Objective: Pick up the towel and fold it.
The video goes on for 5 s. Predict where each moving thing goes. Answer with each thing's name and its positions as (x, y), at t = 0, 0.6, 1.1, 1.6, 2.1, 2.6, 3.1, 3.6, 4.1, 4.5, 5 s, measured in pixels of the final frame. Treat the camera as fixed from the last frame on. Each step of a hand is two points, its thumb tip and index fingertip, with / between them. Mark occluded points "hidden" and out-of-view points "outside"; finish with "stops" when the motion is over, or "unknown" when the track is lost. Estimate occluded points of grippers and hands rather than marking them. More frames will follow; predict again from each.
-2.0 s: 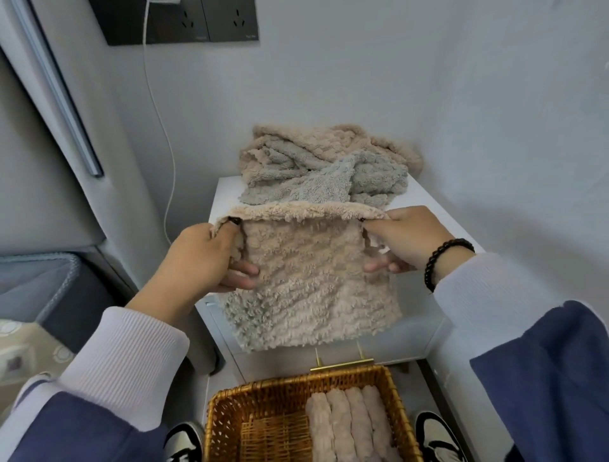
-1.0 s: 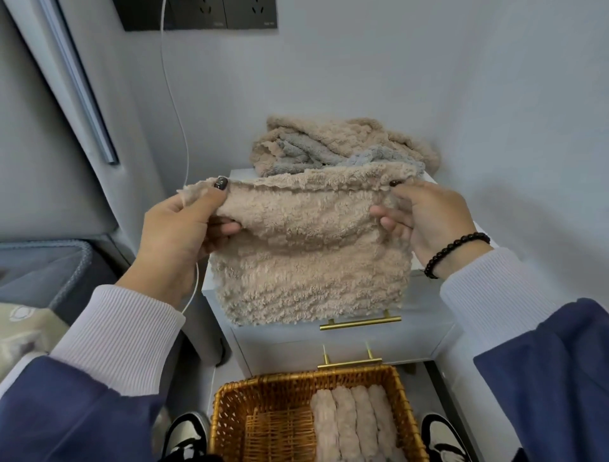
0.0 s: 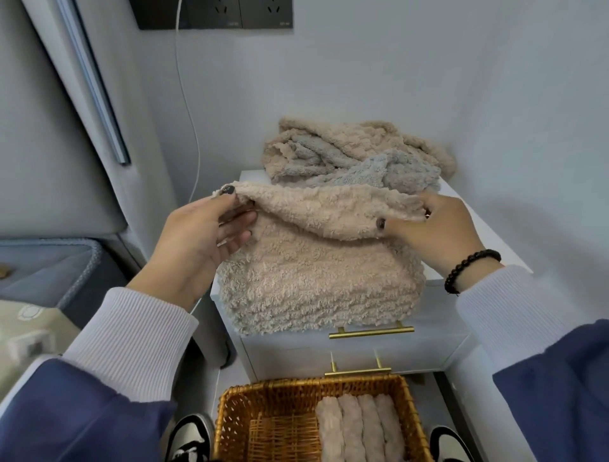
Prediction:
beige textured towel: (322, 255) (323, 244) (330, 255) (326, 256) (327, 257) (326, 258) (322, 258) (312, 249) (322, 260) (327, 261) (364, 311)
left hand: (234, 194)/(244, 193) (240, 184)/(266, 198) (255, 263)/(260, 234) (254, 272)/(262, 250) (257, 279)/(260, 245) (251, 279)/(251, 244) (263, 232)/(274, 212) (294, 247)/(287, 221) (260, 244)/(242, 222) (256, 260)/(230, 231) (278, 312)/(288, 284)
right hand: (379, 220)/(392, 201) (391, 196)/(390, 208) (400, 250)/(398, 219) (401, 252)/(402, 237) (404, 256)/(401, 242) (403, 261)/(403, 243) (378, 224)/(363, 213) (316, 247)/(322, 220) (367, 236)/(399, 214) (396, 259)/(408, 223) (472, 308)/(441, 278)

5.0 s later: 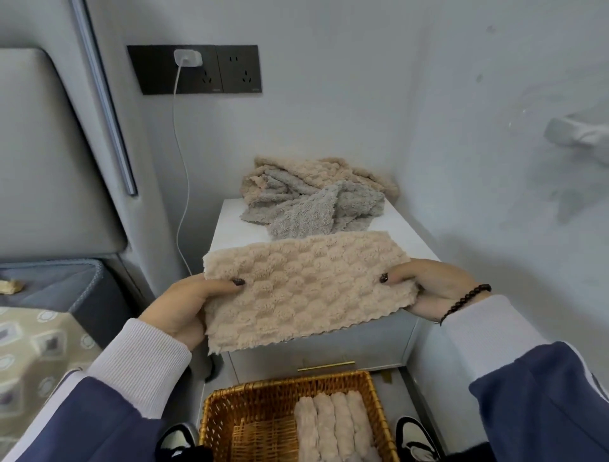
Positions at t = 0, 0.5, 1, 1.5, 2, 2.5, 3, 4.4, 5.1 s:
beige textured towel: (306, 289) (313, 283) (287, 279) (272, 283) (264, 285) (298, 289) (302, 312) (298, 284) (314, 329)
left hand: (246, 290)/(255, 276) (254, 274)/(263, 270) (264, 256)/(282, 254) (261, 261)/(281, 257) (257, 250)/(288, 260) (270, 260)/(288, 263) (283, 275)/(302, 278) (275, 272)/(281, 258) (303, 307)/(303, 302)
right hand: (384, 286)/(362, 266) (385, 273)/(373, 252) (318, 271)/(295, 246) (288, 283)/(272, 247) (271, 301)/(267, 250) (325, 251)/(327, 220) (309, 273)/(301, 264) (301, 256)/(311, 262) (315, 303)/(318, 295)

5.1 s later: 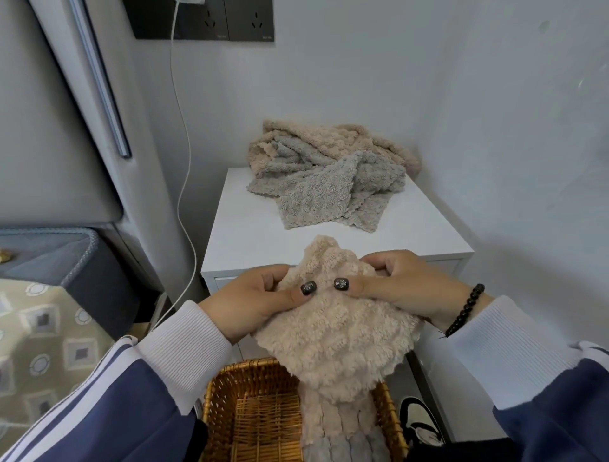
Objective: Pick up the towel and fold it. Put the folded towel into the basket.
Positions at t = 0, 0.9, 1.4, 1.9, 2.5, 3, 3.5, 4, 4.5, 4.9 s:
beige textured towel: (335, 319) (342, 279) (338, 261) (322, 266) (297, 296) (311, 322) (310, 362) (297, 392) (284, 402) (280, 397)
left hand: (324, 294)/(320, 287) (309, 272)/(314, 251) (301, 271)/(309, 244) (284, 304)/(299, 253) (241, 279)/(272, 287) (293, 353)/(300, 285) (284, 386)/(286, 356) (272, 392)/(268, 376) (270, 405)/(272, 398) (273, 401)/(276, 398)
right hand: (338, 290)/(337, 280) (362, 262)/(354, 262) (372, 271)/(345, 256) (369, 280)/(339, 248) (373, 255)/(342, 273) (329, 344)/(333, 292) (330, 377)/(328, 353) (307, 411)/(310, 397) (291, 420)/(290, 416) (280, 436)/(270, 419)

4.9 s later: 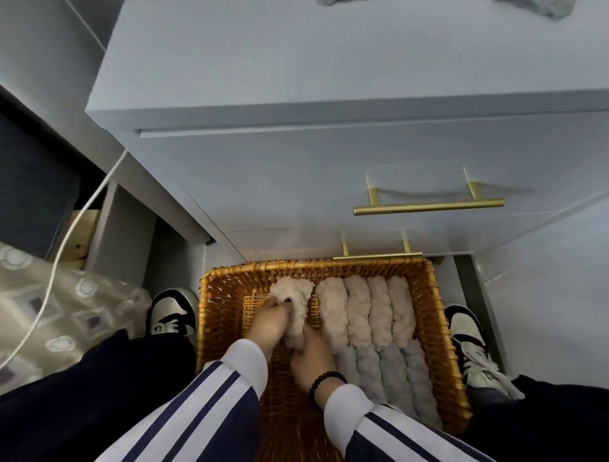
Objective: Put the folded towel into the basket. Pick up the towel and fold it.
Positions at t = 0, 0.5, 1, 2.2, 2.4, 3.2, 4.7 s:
beige textured towel: (296, 307) (312, 311) (324, 316) (311, 289) stops
gray textured towel: (542, 6) (542, 6) (542, 6) (542, 6) (542, 6) (542, 6) outside
left hand: (288, 308)/(292, 306) (315, 303)/(315, 303) (333, 308)/(333, 297) (359, 295)/(357, 292) (390, 301)/(396, 298) (517, 90)/(557, 137) outside
right hand: (297, 348)/(284, 326) (316, 334)/(311, 335) (331, 341)/(340, 343) (421, 343)/(413, 342) (476, 338)/(454, 341) outside unknown

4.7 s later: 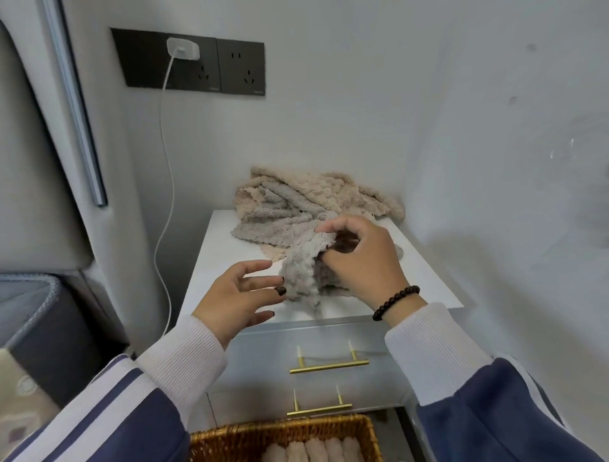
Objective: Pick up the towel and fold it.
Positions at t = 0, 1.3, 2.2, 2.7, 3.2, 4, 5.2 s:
gray textured towel: (312, 267) (324, 305) (297, 326) (297, 303) (295, 284) (301, 297) (294, 286)
left hand: (283, 295)/(276, 265) (287, 253)/(296, 246) (220, 281)/(230, 287) (239, 244)/(246, 249) (207, 225)/(232, 226) (240, 264)/(243, 245) (230, 315)/(234, 270)
right hand: (323, 250)/(316, 231) (382, 249)/(375, 238) (373, 270)/(374, 278) (367, 253)/(359, 254) (341, 233)/(357, 233) (359, 272)/(355, 270) (371, 274)/(370, 264)

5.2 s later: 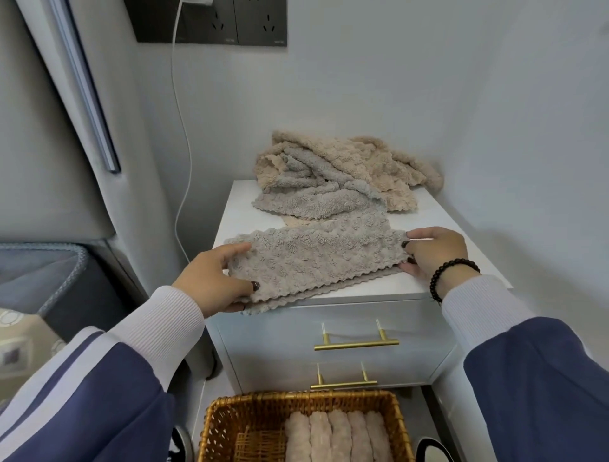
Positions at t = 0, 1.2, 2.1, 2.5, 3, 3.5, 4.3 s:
gray textured towel: (319, 260) (338, 275) (348, 257) (329, 256) (326, 259) (326, 257) (314, 259)
left hand: (252, 289)/(255, 242) (270, 281)/(263, 286) (243, 223)/(246, 225) (253, 275)/(249, 281) (250, 280)/(237, 292) (293, 247)/(296, 219) (280, 236)/(262, 218)
right hand: (404, 249)/(403, 238) (418, 286)/(423, 278) (452, 233)/(460, 234) (416, 261)/(428, 273) (415, 266)/(419, 268) (368, 231)/(353, 223) (341, 236)/(357, 219)

